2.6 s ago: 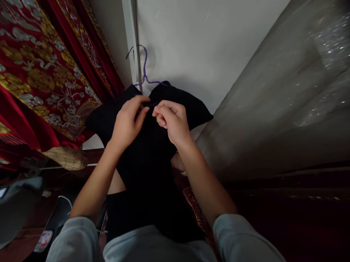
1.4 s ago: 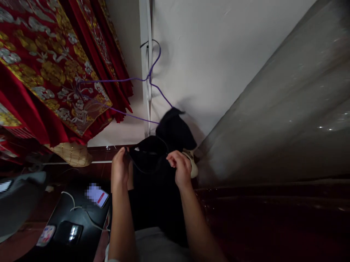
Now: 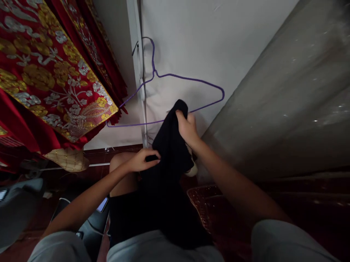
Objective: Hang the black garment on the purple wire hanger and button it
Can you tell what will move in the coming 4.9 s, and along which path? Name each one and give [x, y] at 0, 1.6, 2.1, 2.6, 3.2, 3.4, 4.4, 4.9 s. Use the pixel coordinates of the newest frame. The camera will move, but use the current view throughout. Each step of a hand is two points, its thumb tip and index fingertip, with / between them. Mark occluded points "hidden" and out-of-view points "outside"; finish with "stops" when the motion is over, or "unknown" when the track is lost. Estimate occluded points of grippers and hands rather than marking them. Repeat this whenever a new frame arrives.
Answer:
black garment: [167, 156] [158, 143] [161, 140] [160, 138] [170, 127] [145, 145] [149, 155] [150, 145]
purple wire hanger: [155, 76] [155, 76] [155, 76] [155, 76] [111, 88] [102, 90] [111, 110] [122, 82]
left hand: [159, 159]/[161, 160] [119, 101]/[126, 98] [126, 96]/[129, 88] [109, 111]/[112, 110] [111, 106]/[112, 99] [119, 104]/[130, 104] [110, 123]/[113, 116] [105, 101]/[86, 75]

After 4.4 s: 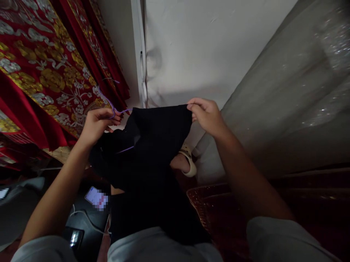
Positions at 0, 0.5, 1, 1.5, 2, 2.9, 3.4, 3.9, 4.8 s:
black garment: [150, 153] [152, 145] [156, 131] [158, 134] [155, 134] [154, 139] [158, 146] [156, 142] [154, 144]
purple wire hanger: [115, 111] [127, 85] [142, 60] [145, 83] stops
left hand: [115, 123]/[117, 117] [112, 102]/[97, 79] [134, 145]/[139, 134] [148, 161]/[143, 159] [152, 168]/[155, 168] [161, 175]/[159, 181] [153, 137]/[149, 126] [150, 100]/[148, 107] [151, 111]/[147, 109]
right hand: [184, 106]/[184, 110] [190, 85]/[186, 93] [212, 76]/[206, 79] [211, 126]/[209, 126] [152, 163]/[156, 166] [165, 145]/[163, 147] [157, 103]/[157, 104] [153, 106]/[151, 107] [152, 117]/[149, 117]

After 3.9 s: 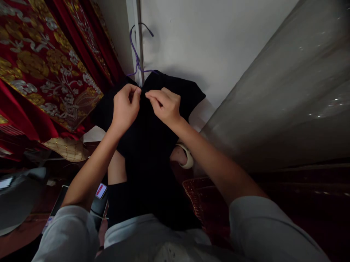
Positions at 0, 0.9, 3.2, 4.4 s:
black garment: [150, 135] [148, 137] [131, 165] [146, 144]
left hand: [143, 89]/[141, 97] [144, 102]/[140, 100] [128, 127]/[129, 127] [116, 139]/[107, 146]
right hand: [146, 96]/[146, 97] [147, 108]/[144, 108] [129, 128]/[125, 146] [163, 102]/[171, 108]

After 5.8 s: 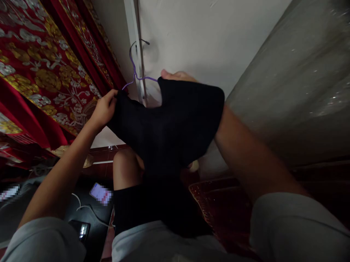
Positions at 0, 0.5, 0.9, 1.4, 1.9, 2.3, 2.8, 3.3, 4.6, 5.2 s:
black garment: [164, 131] [158, 131] [161, 122] [146, 154] [139, 176] [143, 181] [149, 130] [142, 134] [144, 136] [154, 133]
purple wire hanger: [136, 78] [136, 78] [127, 74] [111, 107] [125, 127] [131, 135] [154, 56] [147, 75] stops
left hand: [119, 97]/[122, 98] [112, 102]/[112, 106] [120, 90]/[118, 88] [120, 99]/[120, 103] [145, 111]/[154, 119] [157, 123]/[156, 133] [113, 130]/[125, 132] [129, 155]/[127, 152] [121, 157]/[117, 154] [150, 141]/[150, 130]

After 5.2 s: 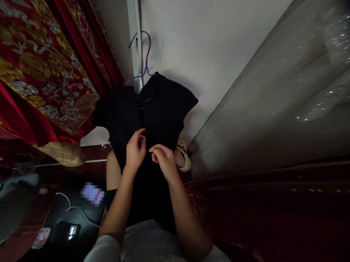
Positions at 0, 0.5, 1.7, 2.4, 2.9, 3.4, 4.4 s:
black garment: [150, 131] [151, 131] [149, 137] [160, 129] [160, 143] [149, 171] [151, 142]
left hand: [146, 139]/[146, 129] [153, 142]/[152, 143] [138, 102]/[135, 104] [154, 142]/[151, 143] [123, 99]/[124, 100] [139, 150]/[144, 136] [128, 140]/[119, 149]
right hand: [152, 148]/[149, 152] [149, 148]/[152, 143] [144, 100]/[142, 101] [222, 47]/[203, 61] [200, 113]/[199, 116] [140, 136]/[136, 144] unknown

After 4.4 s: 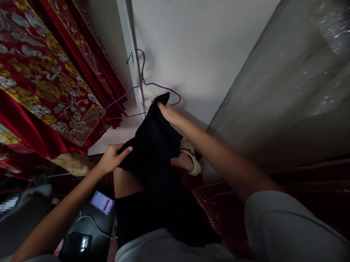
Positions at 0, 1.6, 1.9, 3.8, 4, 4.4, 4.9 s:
black garment: [155, 149] hidden hidden [162, 139] [158, 141] [161, 140] [157, 138]

